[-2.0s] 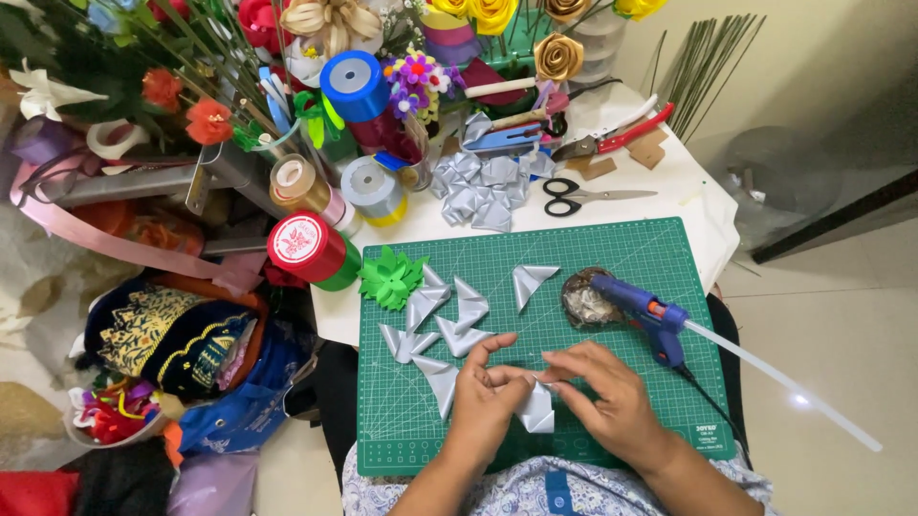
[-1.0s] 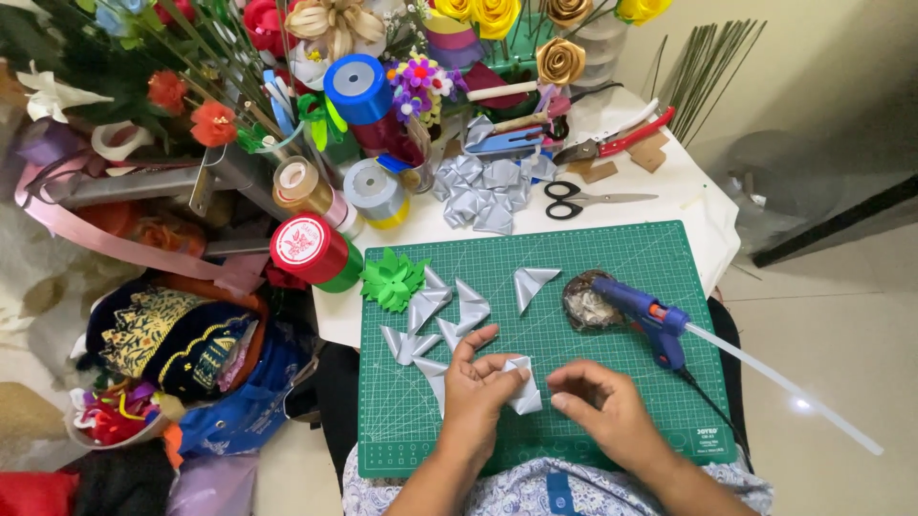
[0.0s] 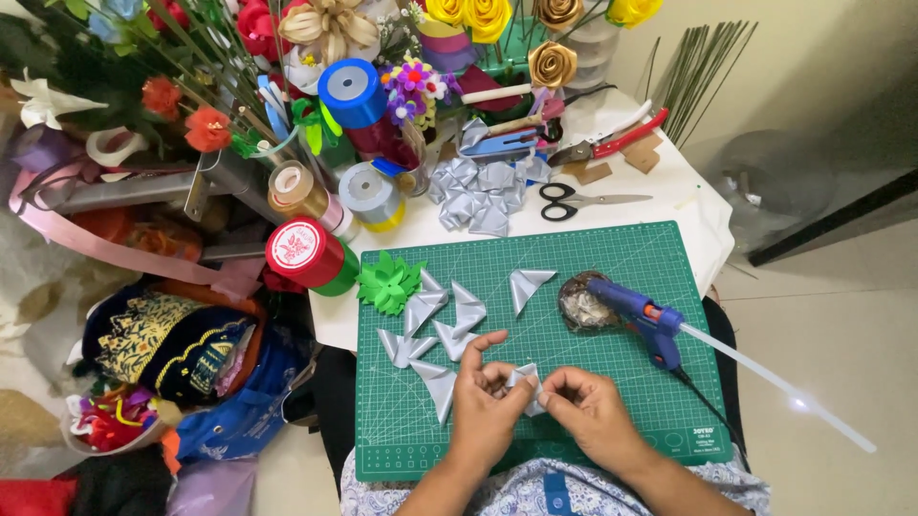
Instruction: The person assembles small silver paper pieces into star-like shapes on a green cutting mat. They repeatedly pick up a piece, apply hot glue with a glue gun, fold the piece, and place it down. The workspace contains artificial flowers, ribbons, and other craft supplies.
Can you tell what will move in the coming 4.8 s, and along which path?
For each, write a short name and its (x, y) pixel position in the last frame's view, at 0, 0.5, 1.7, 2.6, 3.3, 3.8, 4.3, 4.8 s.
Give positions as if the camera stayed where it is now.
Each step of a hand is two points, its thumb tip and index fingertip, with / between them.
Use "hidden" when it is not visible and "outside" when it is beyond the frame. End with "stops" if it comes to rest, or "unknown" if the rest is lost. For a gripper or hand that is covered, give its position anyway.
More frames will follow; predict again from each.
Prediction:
folded silver ribbon piece: (526, 387) (535, 367) (538, 366) (442, 208) (428, 222) stops
left hand: (533, 377)/(507, 337) (550, 394)/(503, 329) (530, 381)/(515, 366) (502, 229)/(487, 213) (528, 310)/(530, 302) (568, 390)/(574, 389) (502, 274)/(497, 285) (484, 234)/(484, 239)
right hand: (540, 395)/(543, 401) (550, 378)/(551, 385) (554, 375)/(543, 377) (567, 381)/(554, 389) (571, 381)/(569, 349) (567, 384)/(556, 354) (569, 390)/(557, 375) (570, 388)/(555, 382)

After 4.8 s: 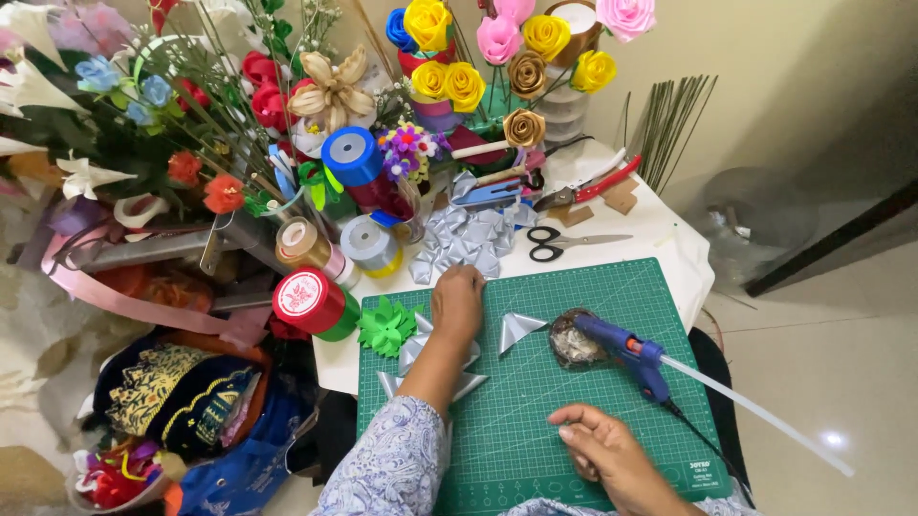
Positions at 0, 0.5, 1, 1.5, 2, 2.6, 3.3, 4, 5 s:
folded silver ribbon piece: (516, 328) (516, 328) (516, 328) (523, 326) (516, 333) (508, 382) (513, 385) stops
blue hot glue gun: (625, 345) (625, 345) (625, 345) (625, 345) (625, 345) (633, 349) (617, 425) stops
left hand: (477, 279)/(478, 284) (535, 364)/(535, 369) (608, 449)/(626, 459) (522, 335)/(501, 318) (523, 337)/(518, 317) (504, 366)/(508, 375) (510, 370)/(516, 367) stops
right hand: (564, 428)/(550, 423) (579, 429)/(576, 393) (637, 443)/(628, 438) (798, 423)/(800, 419) (725, 391)/(709, 389) (624, 372)/(637, 369) (610, 447)/(608, 424) (612, 445)/(617, 417) (612, 443)/(618, 417)

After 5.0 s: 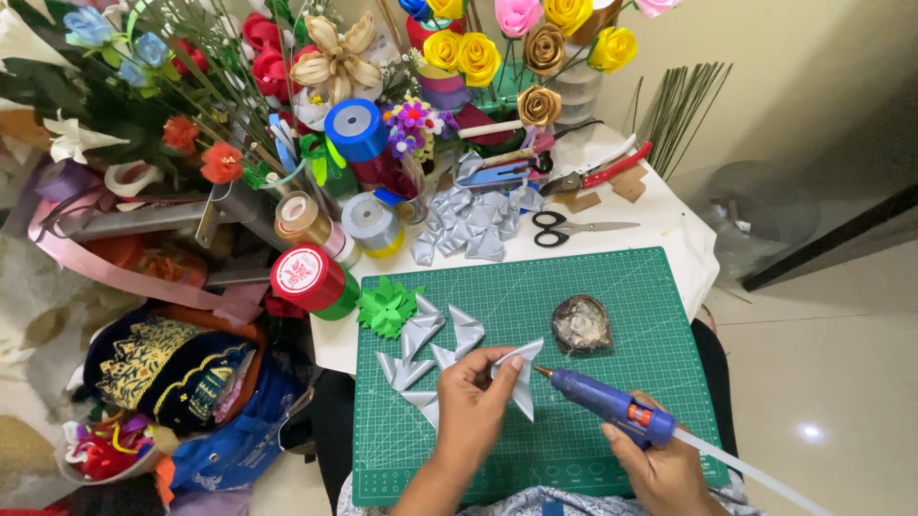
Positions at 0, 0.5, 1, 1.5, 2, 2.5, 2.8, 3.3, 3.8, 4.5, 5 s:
folded silver ribbon piece: (521, 371) (517, 362) (516, 361) (509, 359) (504, 358) (527, 372) (530, 373) (527, 365) (537, 368) (542, 372) (541, 377)
blue hot glue gun: (617, 407) (611, 414) (608, 412) (635, 344) (619, 348) stops
left hand: (519, 360)/(522, 354) (514, 353)/(518, 346) (512, 352)/(516, 342) (504, 350)/(508, 345) (500, 349)/(506, 343) (523, 361)/(528, 357) (528, 368)/(532, 360) (533, 384)/(507, 342) (543, 388)/(515, 344) (556, 396)/(529, 351) (540, 395)/(519, 347)
right hand: (610, 430)/(617, 405) (607, 440)/(619, 407) (603, 436)/(607, 412) (629, 364)/(635, 355) (635, 396)/(677, 372) (544, 420)/(541, 407) (547, 416)/(541, 403) (549, 399)/(545, 390) (552, 389)/(557, 395) stops

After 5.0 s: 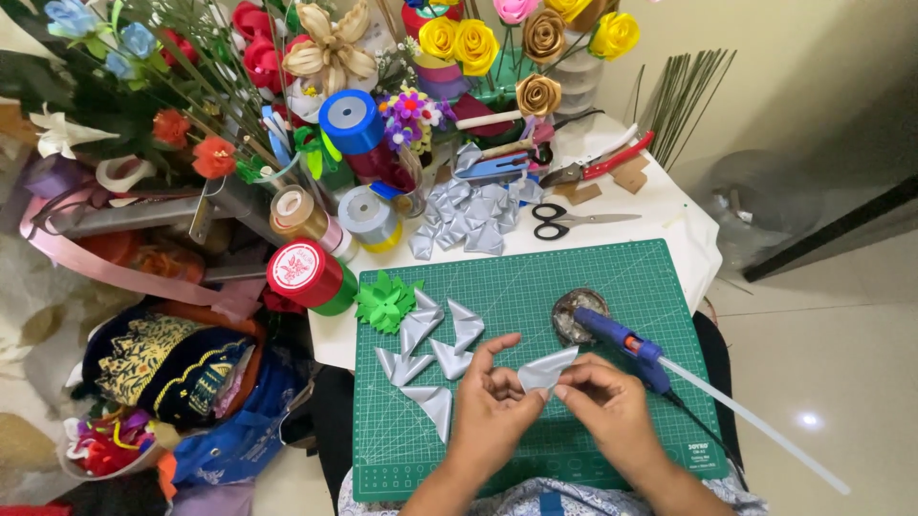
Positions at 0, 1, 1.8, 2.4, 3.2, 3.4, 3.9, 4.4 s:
folded silver ribbon piece: (545, 370) (547, 376) (548, 393) (540, 407) (532, 401) (532, 397) (539, 394) (539, 392)
left hand: (543, 389)/(522, 340) (545, 395)/(520, 338) (548, 387)/(513, 325) (542, 381)/(508, 325) (539, 375)/(499, 326) (536, 373)/(495, 325) (546, 376)/(499, 322) (541, 376)/(491, 321)
right hand: (558, 388)/(556, 386) (575, 367)/(569, 365) (567, 378)/(562, 377) (559, 390)/(552, 381) (563, 395)/(549, 381) (558, 393)/(555, 379) (549, 387)/(547, 390) (553, 386)/(546, 389)

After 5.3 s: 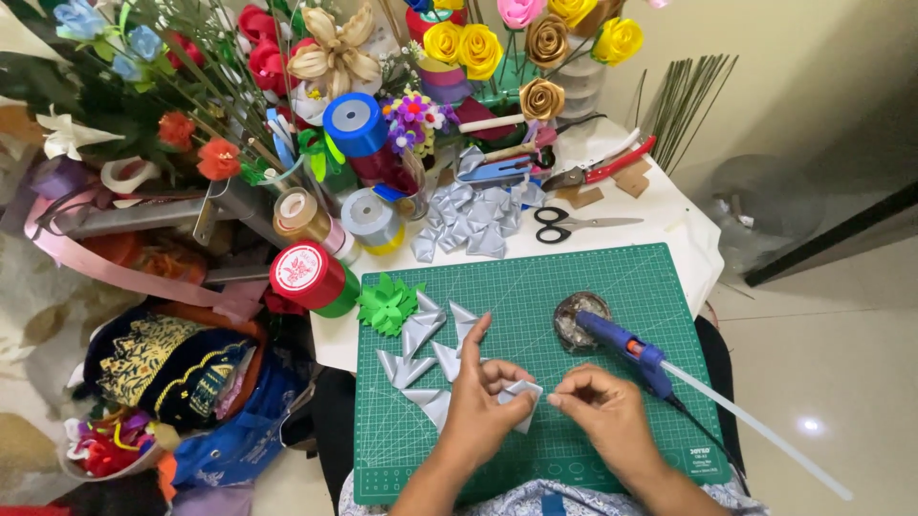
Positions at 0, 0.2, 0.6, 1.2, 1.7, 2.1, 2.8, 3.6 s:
folded silver ribbon piece: (522, 401) (526, 402) (532, 385) (538, 387) (486, 261) (453, 229) hidden hidden
folded silver ribbon piece: (463, 321) (463, 321) (463, 321) (463, 321) (463, 321) (463, 321) (463, 321) (526, 360)
left hand: (536, 391)/(486, 315) (538, 398)/(497, 311) (548, 392)/(500, 326) (551, 406)/(509, 333) (473, 275)/(463, 257) (461, 224)/(456, 217) (460, 314)/(479, 288) (522, 364)/(504, 355)
right hand: (552, 396)/(555, 392) (555, 388)/(534, 385) (558, 385)/(553, 385) (563, 383)/(559, 390) (547, 412)/(549, 407) (557, 406)/(543, 401) (561, 405)/(541, 400) (545, 405)/(546, 373)

